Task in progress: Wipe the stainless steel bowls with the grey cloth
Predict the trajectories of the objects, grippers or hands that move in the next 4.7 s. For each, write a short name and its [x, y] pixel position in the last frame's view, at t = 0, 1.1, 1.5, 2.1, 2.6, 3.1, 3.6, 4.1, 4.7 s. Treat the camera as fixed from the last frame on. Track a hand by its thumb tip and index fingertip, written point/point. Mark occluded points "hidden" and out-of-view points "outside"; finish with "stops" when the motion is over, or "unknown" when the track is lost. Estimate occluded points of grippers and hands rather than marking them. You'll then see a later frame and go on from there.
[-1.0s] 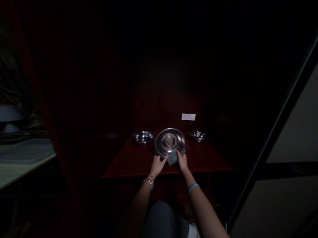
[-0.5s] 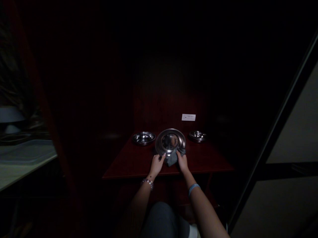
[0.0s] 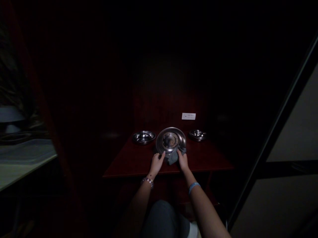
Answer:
left hand: [165, 153]/[165, 155] [165, 154]/[165, 157] [165, 155]/[165, 157] [165, 155]/[165, 158] [165, 154]/[165, 158] [162, 153]/[165, 160] [166, 156]/[165, 158] [160, 150]/[161, 150] [167, 155]/[164, 149]

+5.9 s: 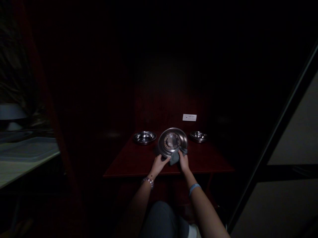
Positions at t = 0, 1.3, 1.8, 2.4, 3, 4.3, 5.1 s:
stainless steel bowl: [173, 142] [172, 142] [171, 142] [167, 145] [167, 148] [174, 153] [173, 154]
grey cloth: [176, 157] [175, 157] [175, 157] [174, 158] [186, 154] [168, 151] [179, 158]
left hand: [170, 157]/[168, 154] [169, 157]/[167, 156] [163, 152]/[163, 151] [159, 150]/[158, 146] [159, 153]/[158, 149] [162, 151]/[165, 150] [161, 152]/[164, 149]
right hand: [179, 150]/[177, 149] [178, 150]/[177, 150] [178, 151]/[176, 149] [176, 151]/[175, 152] [193, 152]/[188, 149] [165, 155]/[163, 149] [179, 164]/[175, 162]

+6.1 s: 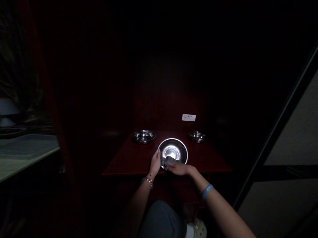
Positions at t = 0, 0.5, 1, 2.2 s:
grey cloth: [168, 162] [184, 159] [169, 167] [188, 148]
right hand: [166, 168]/[162, 164] [177, 169]/[176, 162] [164, 177]/[162, 165] [186, 160]/[180, 152]

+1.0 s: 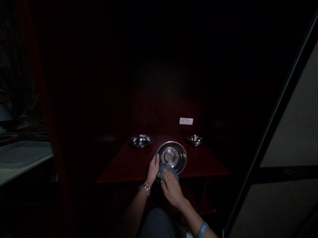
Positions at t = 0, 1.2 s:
grey cloth: [166, 172] [185, 152]
right hand: [161, 183]/[159, 171] [183, 164]/[177, 157]

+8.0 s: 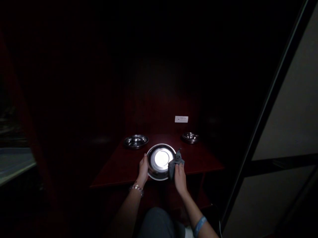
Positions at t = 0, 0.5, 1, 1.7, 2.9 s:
stainless steel bowl: [161, 161] [164, 167] [164, 170] [158, 157] [153, 155]
grey cloth: [175, 163] [179, 160] [178, 161] [171, 163] [164, 161]
left hand: [147, 153]/[151, 155] [152, 154]/[156, 157] [153, 154]/[156, 158] [143, 155]/[148, 156] [136, 158]/[142, 158]
right hand: [176, 164]/[174, 160] [178, 152]/[173, 153] [178, 152]/[175, 160] [176, 157]/[169, 154] [168, 159]/[164, 156]

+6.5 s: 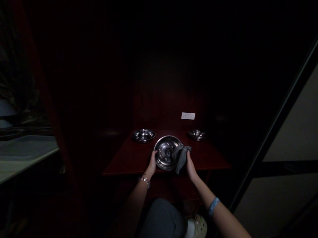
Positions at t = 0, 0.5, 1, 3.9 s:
grey cloth: [176, 156] [168, 154] [169, 157] [167, 150]

